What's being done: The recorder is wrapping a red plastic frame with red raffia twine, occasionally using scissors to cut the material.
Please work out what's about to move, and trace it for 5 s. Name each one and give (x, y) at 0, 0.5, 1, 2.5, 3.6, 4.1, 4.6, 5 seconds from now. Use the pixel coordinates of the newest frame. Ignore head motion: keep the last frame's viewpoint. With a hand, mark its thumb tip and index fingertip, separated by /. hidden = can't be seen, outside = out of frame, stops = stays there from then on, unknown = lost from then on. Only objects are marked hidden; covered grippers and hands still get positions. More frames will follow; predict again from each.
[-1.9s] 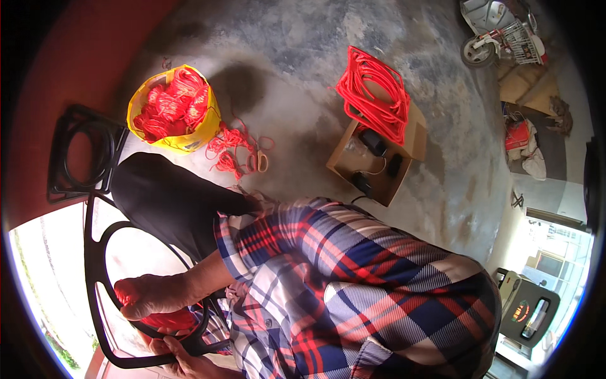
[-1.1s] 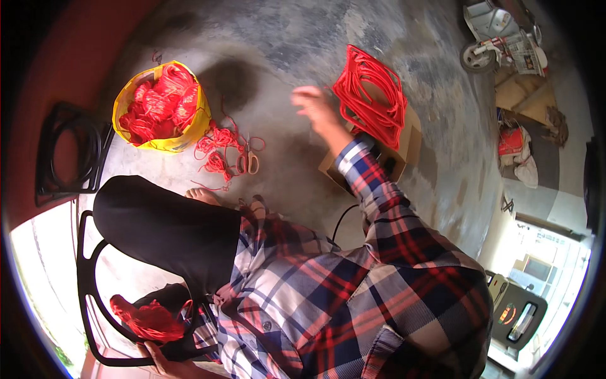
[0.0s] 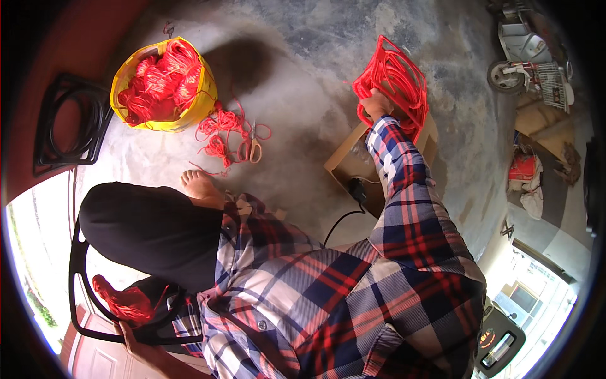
black plastic frame with round opening: (131, 282) (131, 278) (130, 277) (129, 270) (127, 268) (120, 269) (108, 315) (114, 308)
skein of red raffia twine: (125, 301) (123, 293) (123, 291) (120, 281) (120, 282) (123, 285) (118, 325) (116, 317)
stack of red twine-wrapped frames: (392, 87) (392, 89) (392, 89) (394, 95) (394, 100) (386, 99) (288, 278) (288, 278)
left hand: (119, 322)/(115, 312) (116, 316)/(113, 305) (115, 313)/(112, 303) (109, 300)/(108, 290) (110, 298)/(110, 290) (120, 305)/(114, 293) (121, 343)/(122, 334) (130, 334)/(129, 324)
right hand: (362, 100)/(371, 91) (365, 107)/(374, 98) (362, 105)/(373, 97) (368, 117)/(375, 111) (376, 113)/(385, 113) (349, 97)/(355, 91) (103, 280)/(99, 268) (103, 315)/(103, 306)

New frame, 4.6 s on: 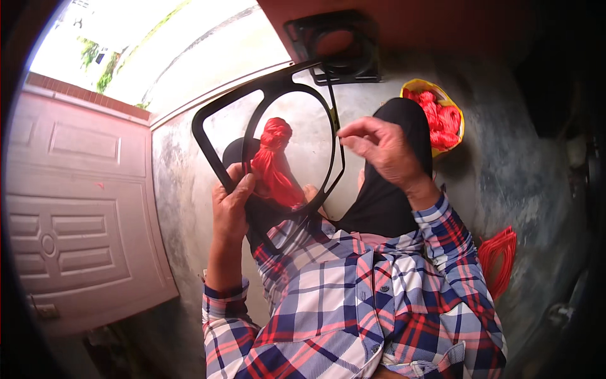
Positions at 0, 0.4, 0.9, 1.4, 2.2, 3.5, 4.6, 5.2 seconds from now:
black plastic frame with round opening: (284, 152) (298, 159) (299, 156) (309, 158) (311, 163) (303, 167) (323, 160) (316, 167)
skein of red raffia twine: (276, 166) (297, 163) (302, 171) (292, 174) (321, 143) (312, 192) (296, 173) (338, 167)
left hand: (251, 174)/(259, 173) (270, 182)/(278, 179) (283, 184)/(283, 182) (294, 192)/(288, 165) (287, 190)/(286, 183) (281, 192)/(278, 184) (304, 201)/(300, 172) (289, 195)/(288, 183)
right hand: (345, 143)/(341, 134) (298, 148)/(292, 144) (294, 164)/(283, 141) (310, 127)/(296, 144) (336, 119)/(326, 119) (303, 198)/(296, 193) (314, 142)/(299, 157) (353, 141)/(331, 138)

